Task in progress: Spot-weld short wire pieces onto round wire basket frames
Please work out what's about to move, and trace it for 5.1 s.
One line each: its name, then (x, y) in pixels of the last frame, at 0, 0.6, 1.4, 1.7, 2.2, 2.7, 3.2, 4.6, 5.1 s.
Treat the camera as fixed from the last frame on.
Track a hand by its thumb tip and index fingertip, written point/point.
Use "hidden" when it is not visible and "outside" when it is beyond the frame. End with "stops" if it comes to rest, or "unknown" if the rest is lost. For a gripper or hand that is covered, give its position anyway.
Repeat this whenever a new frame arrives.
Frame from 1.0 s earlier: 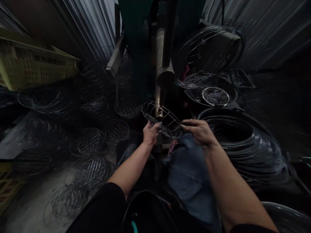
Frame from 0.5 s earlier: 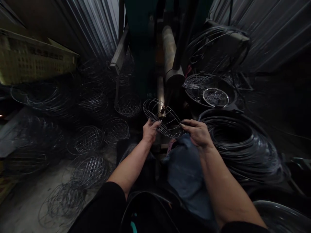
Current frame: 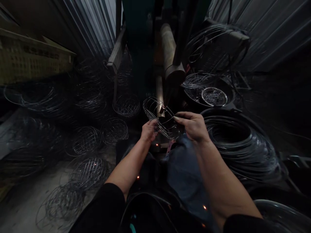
left hand: (158, 119)/(157, 120) (158, 119)/(159, 123) (156, 114)/(157, 119) (155, 118)/(157, 122) (165, 131)/(161, 121) (164, 126)/(157, 115) (167, 126)/(157, 113) (166, 126)/(154, 115) (167, 127)/(156, 115)
right hand: (173, 117)/(175, 115) (177, 120)/(179, 119) (172, 115)/(174, 114) (177, 119)/(178, 118) (179, 136)/(179, 133) (177, 126)/(177, 124) (175, 119)/(175, 117) (182, 127)/(182, 123) (182, 127)/(185, 124)

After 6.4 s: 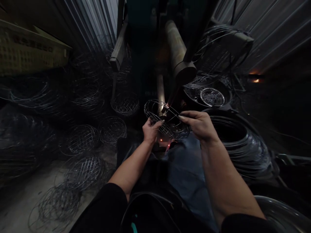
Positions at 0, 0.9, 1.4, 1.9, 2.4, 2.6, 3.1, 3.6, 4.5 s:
left hand: (163, 120)/(159, 118) (161, 118)/(157, 118) (158, 119)/(157, 121) (159, 116)/(160, 120) (155, 117)/(156, 119) (154, 116)/(155, 118) (155, 117)/(157, 120) (157, 118)/(158, 121) (155, 119)/(158, 121)
right hand: (178, 117)/(179, 115) (177, 113)/(179, 111) (184, 123)/(184, 119) (181, 116)/(181, 114) (175, 113)/(177, 109) (173, 109)/(174, 107) (173, 108)/(176, 108) (176, 108)/(179, 107) (173, 107)/(176, 106)

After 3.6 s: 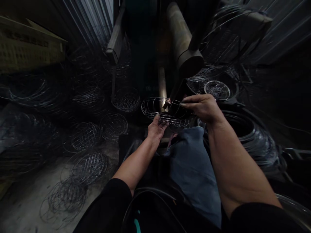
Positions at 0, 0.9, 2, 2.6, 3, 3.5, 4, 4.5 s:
small round wire basket frame: (168, 111) (166, 112) (170, 116) (168, 118) (167, 116) stops
left hand: (158, 114)/(160, 117) (156, 115)/(159, 117) (167, 128)/(161, 115) (164, 127)/(160, 115) (164, 126)/(160, 114) (165, 124)/(159, 111) stops
right hand: (178, 104)/(181, 102) (175, 102)/(178, 101) (190, 133)/(189, 127) (184, 122)/(184, 121) (182, 119)/(183, 119) (179, 112)/(179, 113) (179, 115)/(181, 115) (174, 105)/(176, 107)

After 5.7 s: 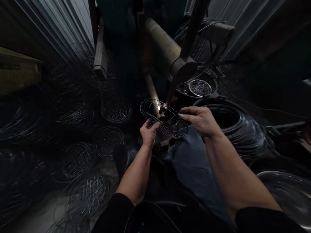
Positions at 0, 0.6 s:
right hand: (178, 115)/(178, 112) (182, 121)/(181, 117)

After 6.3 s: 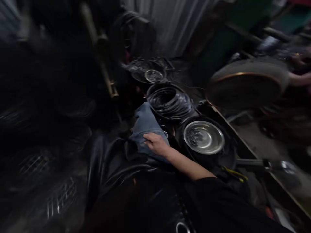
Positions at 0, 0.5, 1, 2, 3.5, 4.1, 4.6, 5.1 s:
steel bowl of short wire pieces: (204, 137) (206, 138) (180, 125) (136, 130) (128, 147) (132, 147) stops
large round wire rack frame: hidden (244, 136) (244, 136) hidden (226, 140) (162, 89) (106, 100) (102, 103)
right hand: (147, 141)/(142, 137) (220, 142)/(226, 142) (191, 130)/(189, 127) (148, 128)/(144, 123) (222, 139)/(228, 138) (152, 113)/(149, 109) (140, 113)/(143, 99) (122, 100)/(120, 94)

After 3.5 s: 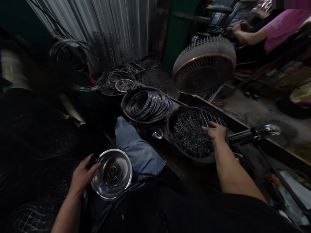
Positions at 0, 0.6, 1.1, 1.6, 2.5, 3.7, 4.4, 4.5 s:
steel bowl of short wire pieces: (111, 174) (118, 171) stops
large round wire rack frame: (208, 124) (106, 112) (50, 147) (59, 144) (59, 135) (47, 126) (48, 133) (46, 133)
left hand: (99, 161)/(93, 155) (99, 147)/(59, 128) (66, 169)/(48, 165) (74, 160)/(68, 154) (69, 152)/(67, 150) (55, 140)/(42, 145) (57, 144)/(44, 149) (57, 145)/(44, 150)
right hand: (202, 127)/(208, 123) (119, 132)/(115, 129) (102, 140)/(96, 127) (84, 131)/(83, 124) (80, 120)/(81, 118) (106, 140)/(107, 138) (115, 167)/(114, 167) (111, 169)/(112, 169)

